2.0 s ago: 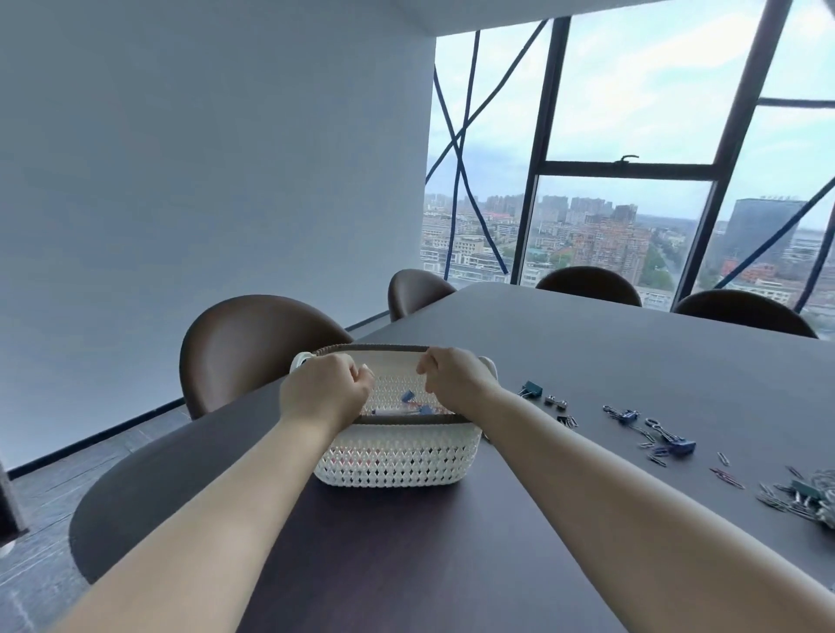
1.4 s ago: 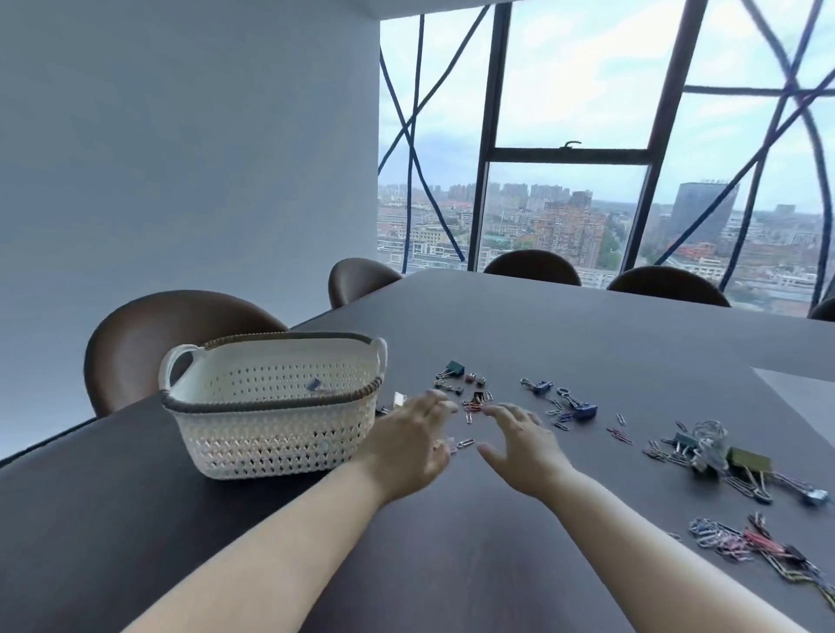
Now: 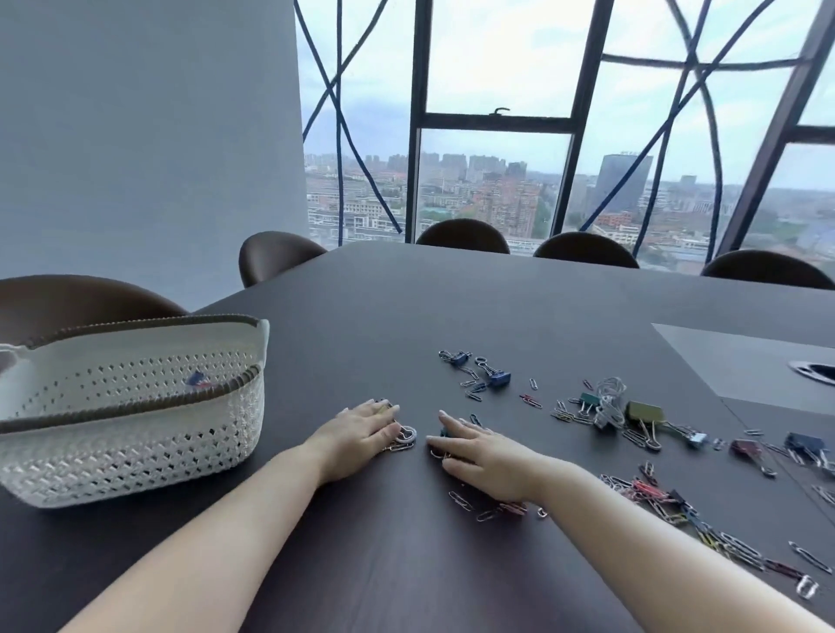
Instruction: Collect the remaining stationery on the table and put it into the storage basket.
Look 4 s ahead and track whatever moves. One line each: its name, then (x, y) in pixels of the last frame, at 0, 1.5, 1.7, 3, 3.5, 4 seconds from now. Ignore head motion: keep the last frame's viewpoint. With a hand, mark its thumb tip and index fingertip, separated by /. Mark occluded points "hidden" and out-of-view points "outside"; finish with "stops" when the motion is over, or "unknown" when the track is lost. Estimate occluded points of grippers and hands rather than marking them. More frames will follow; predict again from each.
blue binder clip: (498, 380) hidden (467, 485) hidden (519, 489) (475, 443)
yellow binder clip: hidden hidden hidden (521, 489) (529, 481) (487, 435)
white ring clip: (406, 435) (462, 496) (475, 506) hidden hidden (475, 492)
left hand: (397, 426)/(400, 403) (465, 466)/(482, 441) (500, 512)/(477, 435) (556, 500)/(534, 459) (557, 500)/(528, 455) (504, 449)/(478, 430)
right hand: (441, 461)/(422, 435) (512, 472)/(500, 437) (544, 502)/(529, 462) (585, 496)/(587, 470) (594, 489)/(597, 467) (569, 433)/(571, 414)

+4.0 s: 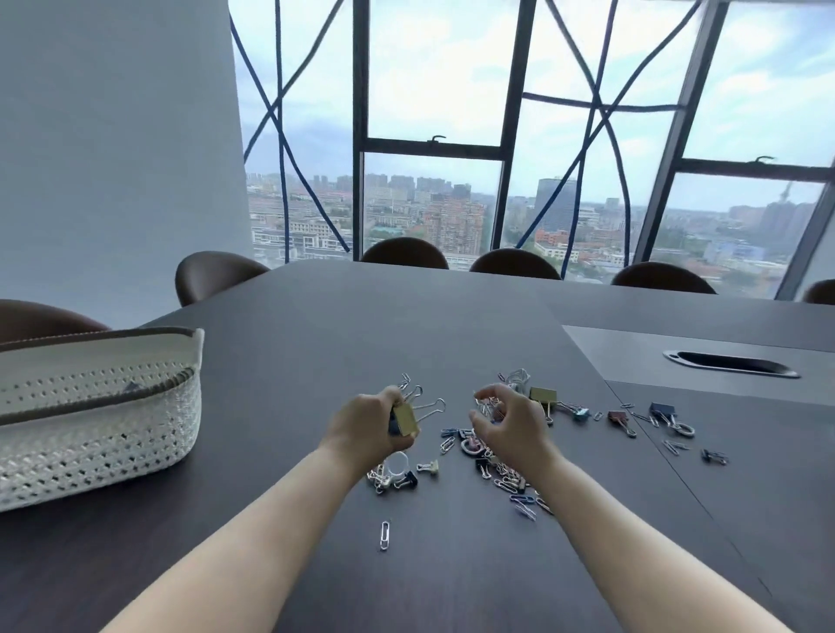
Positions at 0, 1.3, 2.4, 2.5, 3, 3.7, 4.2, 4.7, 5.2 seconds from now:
blue binder clip: (394, 424) (95, 390) hidden hidden hidden hidden hidden hidden hidden
yellow binder clip: (406, 418) (75, 397) hidden hidden hidden hidden hidden hidden hidden
left hand: (419, 428)/(397, 413) (29, 353)/outside (243, 394)/(235, 392) (323, 439)/(321, 417) (474, 493)/(446, 433) (457, 417)/(442, 400) (455, 413)/(436, 422) (415, 338)/(385, 359) (313, 338)/(302, 351)
right hand: (472, 411)/(474, 396) (79, 302)/(97, 295) (354, 349)/(345, 334) (399, 385)/(395, 355) (520, 516)/(546, 453) (482, 442)/(470, 424) (494, 428)/(509, 431) (487, 412)/(501, 423) (374, 370)/(388, 384)

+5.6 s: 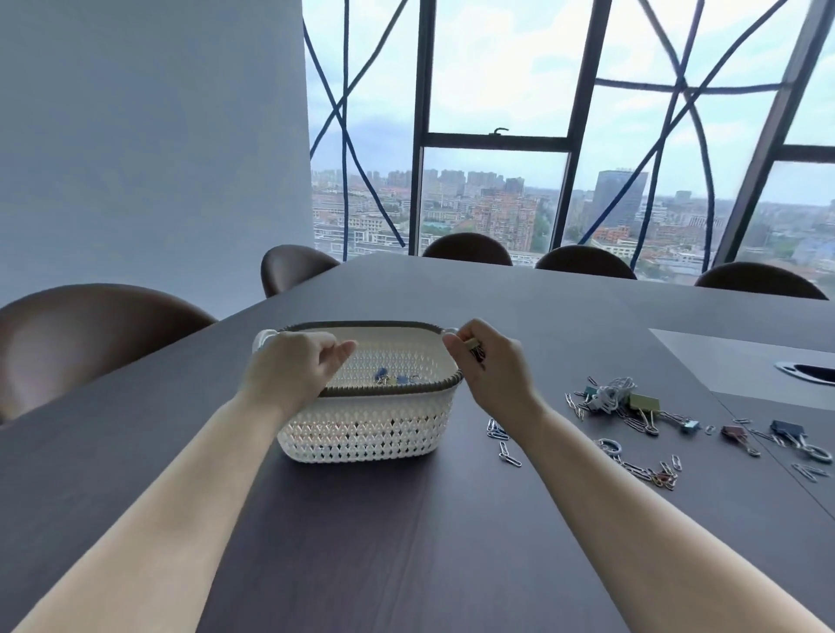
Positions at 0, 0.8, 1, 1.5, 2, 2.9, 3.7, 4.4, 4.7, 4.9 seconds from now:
coiled gray cable: (612, 394) (612, 394) (612, 394) (612, 394) (616, 392) (452, 316) (404, 358) (370, 388) stops
large olive binder clip: (643, 405) (643, 405) (643, 405) (643, 405) (643, 405) (643, 405) (643, 405) (643, 405) (639, 417) (637, 424)
red binder clip: (735, 433) (735, 433) (735, 433) (735, 433) (735, 433) (735, 433) (735, 433) (703, 416) hidden hidden
left hand: (353, 339)/(333, 365) (337, 362)/(320, 402) (338, 362)/(319, 403) (541, 441)/(533, 416) (538, 453)/(532, 425) (346, 402)/(311, 395) (549, 485)/(521, 423) (568, 419)/(536, 370) (568, 415)/(569, 402) (581, 430)/(576, 408)
right hand: (444, 336)/(458, 353) (388, 312)/(391, 348) (390, 325)/(395, 348) (602, 440)/(600, 415) (603, 416)/(586, 397) (508, 309)/(497, 298) (630, 474)/(665, 429) (628, 423)/(655, 393) (635, 424)/(635, 400) (636, 429)/(633, 405)

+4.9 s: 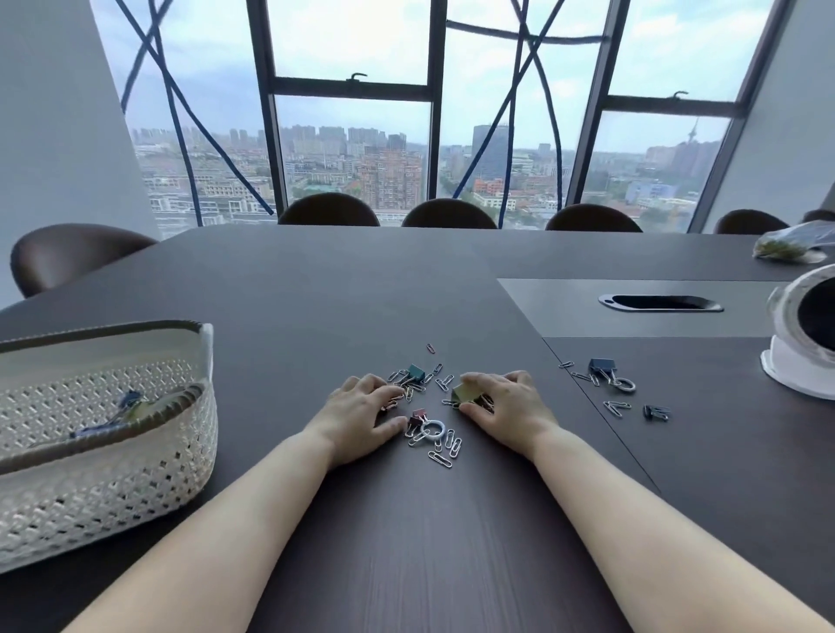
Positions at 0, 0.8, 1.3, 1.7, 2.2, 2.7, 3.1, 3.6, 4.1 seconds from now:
large olive binder clip: (467, 392) (466, 411) (454, 377) (277, 314) (119, 320) (47, 374) hidden hidden hidden
left hand: (404, 415)/(403, 387) (419, 434)/(405, 421) (381, 400)/(367, 420) (125, 339)/(89, 363) outside outside outside (391, 535)/(361, 425) (486, 435)/(443, 361)
right hand: (461, 401)/(460, 373) (454, 416)/(461, 394) (451, 383)/(454, 384) (268, 320)/(273, 317) (93, 333)/(112, 312) outside/(28, 334) (141, 355)/(146, 360) (484, 441)/(515, 393) (566, 411)/(628, 379)

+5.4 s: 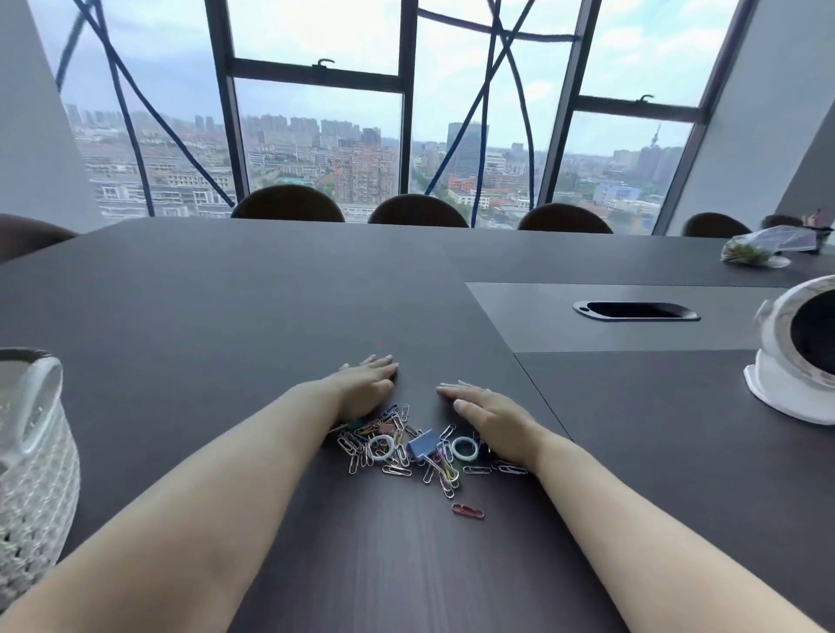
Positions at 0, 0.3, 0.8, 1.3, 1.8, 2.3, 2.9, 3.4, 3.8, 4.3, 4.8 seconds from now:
large blue binder clip: (423, 445) (424, 443) (418, 460) (427, 434) (439, 433) (429, 426) (69, 343) outside outside hidden hidden
white ring clip: (465, 449) (464, 450) (464, 484) hidden hidden hidden hidden hidden hidden hidden hidden
white ring clip: (380, 448) (381, 446) (384, 491) (400, 439) stops
bunch of colored paper clips: (444, 470) (438, 471) (442, 491) hidden hidden hidden hidden hidden (401, 538) (401, 538) hidden
left hand: (387, 379)/(397, 359) (366, 412)/(390, 404) (391, 566)/(377, 418) (391, 444)/(393, 404) (386, 433)/(363, 431) (342, 447)/(314, 473) outside outside outside outside (187, 601)/(202, 500)
right hand: (453, 402)/(433, 385) (448, 408)/(424, 398) (433, 543)/(433, 423) (408, 443)/(407, 417) (419, 433)/(430, 423) (408, 432)/(420, 412) (28, 361)/(75, 325) outside outside outside (417, 509)/(456, 445)

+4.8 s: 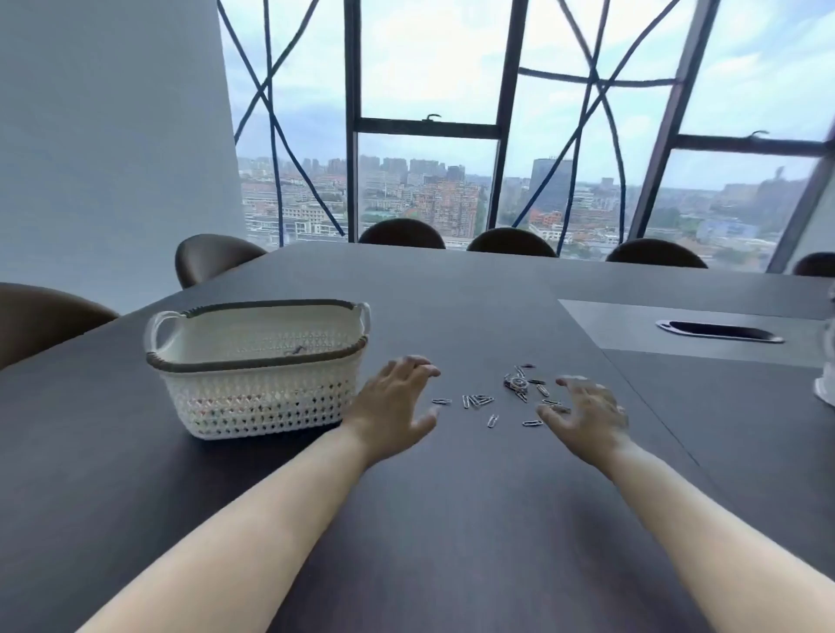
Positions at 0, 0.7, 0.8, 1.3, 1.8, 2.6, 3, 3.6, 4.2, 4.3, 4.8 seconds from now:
white ring clip: (517, 382) (516, 383) (514, 382) (530, 407) hidden hidden (506, 332) (289, 277) hidden hidden hidden
left hand: (439, 404)/(436, 369) (479, 386)/(467, 360) (476, 384)/(477, 369) (493, 404)/(492, 367) (510, 393)/(509, 393) (500, 375)/(479, 396) (398, 262)/(365, 297) (212, 318)/(191, 347) (241, 352)/(237, 352) (296, 354)/(298, 347) (501, 420)/(477, 380)
right hand: (537, 404)/(560, 378) (499, 392)/(512, 352) (496, 386)/(498, 359) (522, 416)/(524, 381) (521, 402)/(526, 391) (539, 395)/(562, 421) (494, 326)/(520, 359) (282, 278)/(297, 301) (344, 330)/(343, 300) (393, 344)/(395, 312) (547, 435)/(575, 401)

